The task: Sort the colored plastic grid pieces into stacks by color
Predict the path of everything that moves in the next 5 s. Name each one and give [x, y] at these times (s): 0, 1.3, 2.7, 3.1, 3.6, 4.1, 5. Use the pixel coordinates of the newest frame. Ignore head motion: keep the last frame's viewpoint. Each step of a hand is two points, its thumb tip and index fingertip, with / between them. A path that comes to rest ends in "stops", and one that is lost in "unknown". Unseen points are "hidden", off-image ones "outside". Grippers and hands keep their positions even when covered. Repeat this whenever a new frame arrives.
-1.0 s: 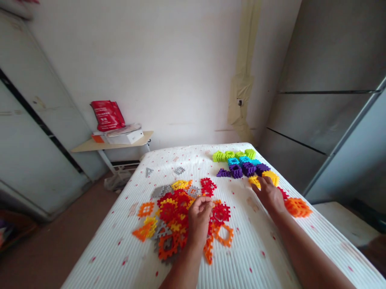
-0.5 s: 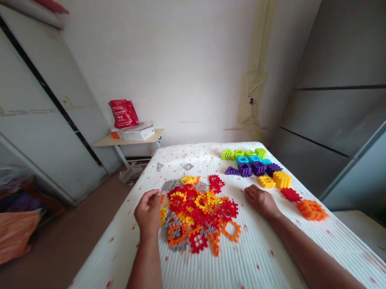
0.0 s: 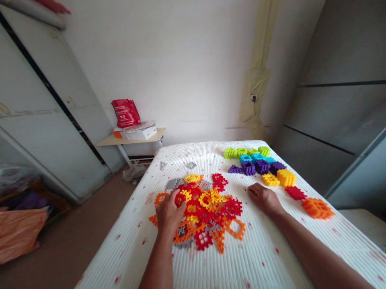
yellow square grid piece: hidden hidden [195, 210] [197, 211] [204, 194] [247, 192] [272, 176]
left hand: [182, 201]/[179, 190] [177, 201]/[179, 189] [173, 202]/[178, 189] [173, 201]/[177, 189] [173, 202]/[177, 189] [174, 200]/[177, 189] [174, 199]/[177, 189]
right hand: [250, 191]/[248, 194] [206, 213]/[204, 209] [204, 193]/[202, 191] [195, 219]/[198, 212] [212, 193]/[210, 196] [259, 193]/[250, 189] [270, 179]/[273, 176]

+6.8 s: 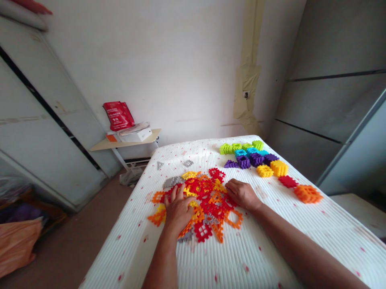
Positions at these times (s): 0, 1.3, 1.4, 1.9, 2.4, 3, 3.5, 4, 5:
yellow square piece with round hole: [188, 192] [195, 193] [195, 193] [197, 194] [224, 179] [245, 176] [250, 173] stops
left hand: [187, 208]/[195, 200] [187, 196]/[187, 196] [189, 196]/[187, 196] [193, 200]/[188, 201] [187, 197]/[185, 196] [188, 197]/[186, 197] [183, 196]/[180, 196] [185, 207]/[190, 203] [187, 201]/[190, 202]
right hand: [228, 187]/[228, 193] [223, 189]/[221, 191] [217, 193]/[214, 189] [201, 203]/[198, 187] [227, 185]/[223, 173] [247, 186]/[244, 183] [245, 183]/[245, 183] [239, 186]/[238, 185] [239, 187]/[237, 188]

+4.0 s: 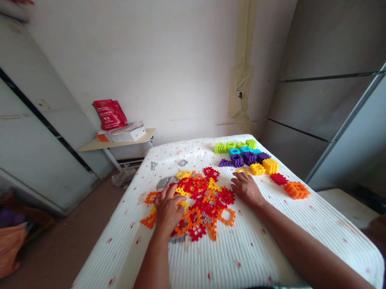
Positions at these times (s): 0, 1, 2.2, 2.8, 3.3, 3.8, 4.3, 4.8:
yellow square grid piece: [183, 206] [182, 203] [190, 197] [207, 180] [257, 165] stops
left hand: [178, 207]/[184, 203] [181, 201]/[184, 202] [183, 193]/[179, 187] [180, 193]/[178, 189] [181, 194]/[178, 190] [180, 194]/[178, 190] [181, 194]/[178, 190] [176, 193]/[177, 190]
right hand: [233, 184]/[231, 183] [232, 185]/[231, 186] [189, 209]/[193, 192] [211, 188]/[210, 178] [258, 169]/[261, 166] [258, 169]/[261, 167] [257, 170]/[260, 168] [247, 169]/[246, 167]

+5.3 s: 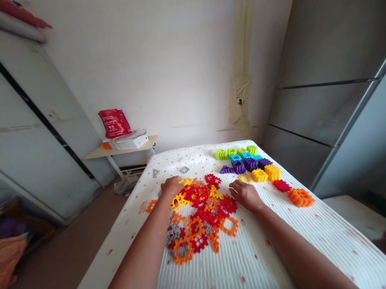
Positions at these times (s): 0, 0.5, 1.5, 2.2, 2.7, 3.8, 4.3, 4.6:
yellow square frame piece: [186, 181] [185, 180] [208, 193] [242, 177] [244, 178] stops
yellow square frame piece: hidden hidden [188, 180] [188, 180] [188, 180] [191, 180] [202, 190] [211, 192]
left hand: [182, 186]/[181, 181] [181, 185]/[180, 179] [203, 197]/[202, 191] [197, 195]/[197, 188] [197, 195]/[198, 190] [188, 184]/[189, 183] [197, 197]/[199, 189] [205, 200]/[208, 192]
right hand: [231, 189]/[230, 190] [230, 190]/[231, 194] [211, 203]/[210, 189] [242, 181]/[243, 178] [245, 182]/[248, 180] [232, 185]/[233, 188] [223, 189]/[222, 189] [217, 198]/[214, 195]

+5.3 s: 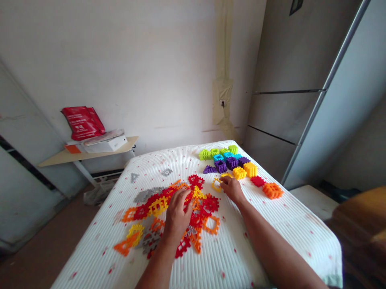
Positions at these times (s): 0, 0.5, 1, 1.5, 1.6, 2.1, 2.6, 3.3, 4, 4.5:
yellow square frame piece: [218, 185] [218, 187] [224, 175] stops
yellow triangle piece: [198, 193] [198, 193] [198, 193] [198, 193] [198, 193] [198, 193] [198, 192] [202, 194] [213, 181] [210, 184]
right hand: [222, 184]/[219, 180] [219, 191]/[221, 185] [224, 179]/[227, 175] [227, 180]/[229, 178] [227, 180]/[229, 179] [205, 195]/[204, 191] [204, 197]/[202, 195] [213, 186]/[209, 184] [219, 184]/[216, 183] [214, 183]/[213, 187]

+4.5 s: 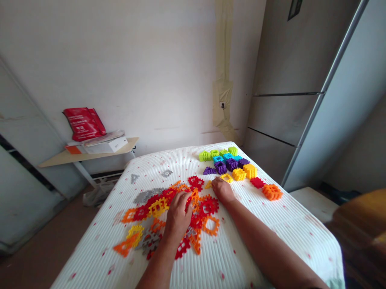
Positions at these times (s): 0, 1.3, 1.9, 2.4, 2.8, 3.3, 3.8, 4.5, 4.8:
yellow square frame piece: [160, 206] [162, 202] [178, 200] [181, 199] [223, 176] [225, 178] stops
yellow square piece with round hole: [155, 210] [159, 207] [175, 204] [178, 203] [177, 202] [177, 203] [178, 202] [183, 199] [183, 199]
left hand: [188, 203]/[192, 193] [158, 202]/[159, 198] [174, 197]/[171, 194] [177, 197]/[173, 195] [174, 197]/[170, 194] [176, 197]/[173, 195] [176, 197]/[173, 194] [179, 197]/[172, 187] [179, 198]/[172, 187]
right hand: [214, 184]/[213, 188] [210, 184]/[209, 187] [183, 208]/[185, 193] [188, 205]/[187, 190] [224, 180]/[225, 175] [226, 181]/[228, 179] [210, 184]/[208, 180] [185, 210]/[184, 193] [185, 210]/[184, 195]

